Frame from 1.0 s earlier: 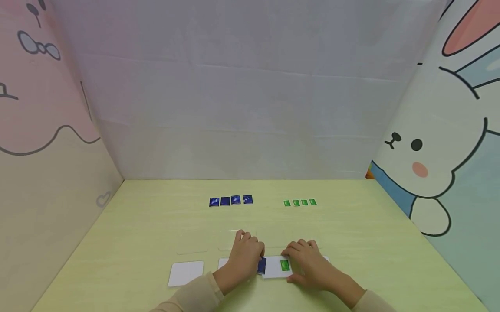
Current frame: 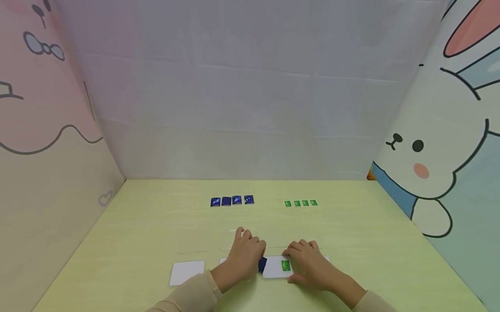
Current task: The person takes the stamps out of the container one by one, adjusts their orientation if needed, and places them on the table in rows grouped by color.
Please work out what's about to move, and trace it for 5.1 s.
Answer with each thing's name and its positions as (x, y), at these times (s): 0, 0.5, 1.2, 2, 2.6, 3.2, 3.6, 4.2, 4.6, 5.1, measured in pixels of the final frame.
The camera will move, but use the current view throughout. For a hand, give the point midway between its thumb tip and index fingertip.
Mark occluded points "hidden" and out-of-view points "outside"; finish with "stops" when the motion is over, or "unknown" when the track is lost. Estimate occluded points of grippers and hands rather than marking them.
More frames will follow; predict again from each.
dark blue square stamp: (262, 264) (263, 261) (259, 249) (246, 239) (232, 234) (216, 227) (208, 223) (205, 214) (204, 208) (204, 203)
left hand: (256, 259) (260, 256) (255, 245) (242, 236) (228, 231) (211, 223) (204, 220) (199, 211) (198, 205) (199, 201)

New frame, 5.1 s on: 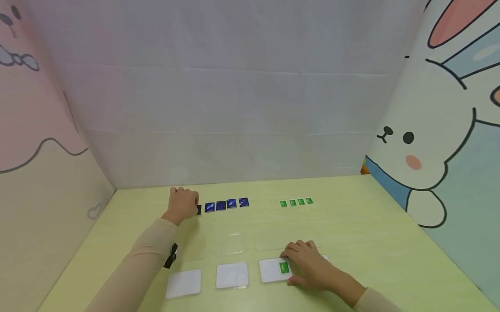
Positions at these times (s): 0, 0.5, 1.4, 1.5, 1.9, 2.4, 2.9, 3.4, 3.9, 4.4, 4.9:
left hand: (193, 208) (194, 205) (195, 203) (195, 202) (196, 203) (196, 203) (202, 203) (216, 209) (233, 222) (242, 233) (252, 245)

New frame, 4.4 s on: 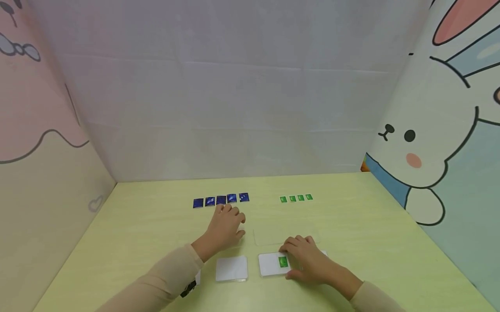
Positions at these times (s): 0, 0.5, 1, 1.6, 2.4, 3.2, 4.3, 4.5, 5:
small green stamp: (284, 262) (284, 262) (284, 262) (284, 262) (282, 260) (277, 259) (273, 244) (273, 242) (271, 237)
left hand: (243, 228) (252, 240) (269, 249) (277, 258) (278, 259) (272, 254) (268, 241) (267, 239) (265, 234)

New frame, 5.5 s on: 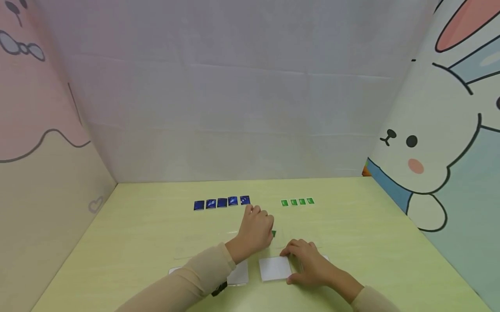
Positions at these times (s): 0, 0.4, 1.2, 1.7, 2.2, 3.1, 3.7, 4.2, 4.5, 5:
small green stamp: (273, 233) (274, 225) (271, 218) (267, 210) (271, 205) hidden hidden (276, 205) stops
left hand: (268, 231) (268, 221) (268, 215) (263, 205) (265, 200) (274, 200) (271, 197) (271, 198) (270, 199) (270, 205)

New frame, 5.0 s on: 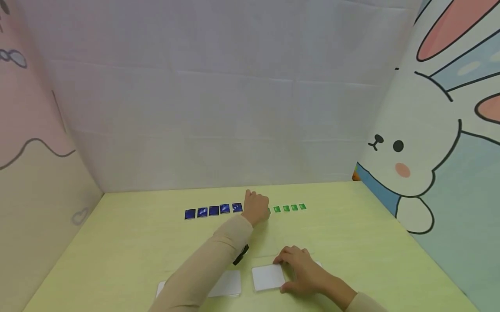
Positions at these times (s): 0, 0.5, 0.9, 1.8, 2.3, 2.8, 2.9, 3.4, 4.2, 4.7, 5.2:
left hand: (263, 211) (266, 222) (271, 230) (279, 253) (280, 262) (283, 269) (284, 269) (291, 270) (294, 267) (297, 267) (304, 271)
right hand: (275, 278) (276, 278) (276, 278) (290, 277) (295, 276) (302, 276) (304, 276) (314, 274) stops

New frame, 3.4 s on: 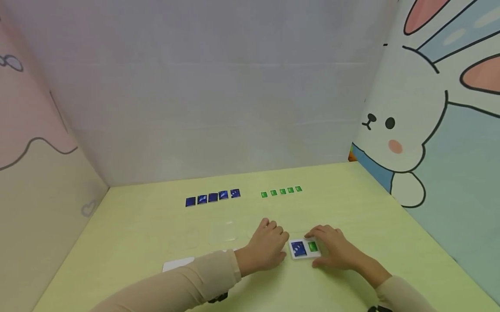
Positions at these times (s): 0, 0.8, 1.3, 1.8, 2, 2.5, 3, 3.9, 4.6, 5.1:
left hand: (285, 248) (288, 245) (291, 245) (298, 249) (300, 249) (298, 248) (299, 246) (298, 239) stops

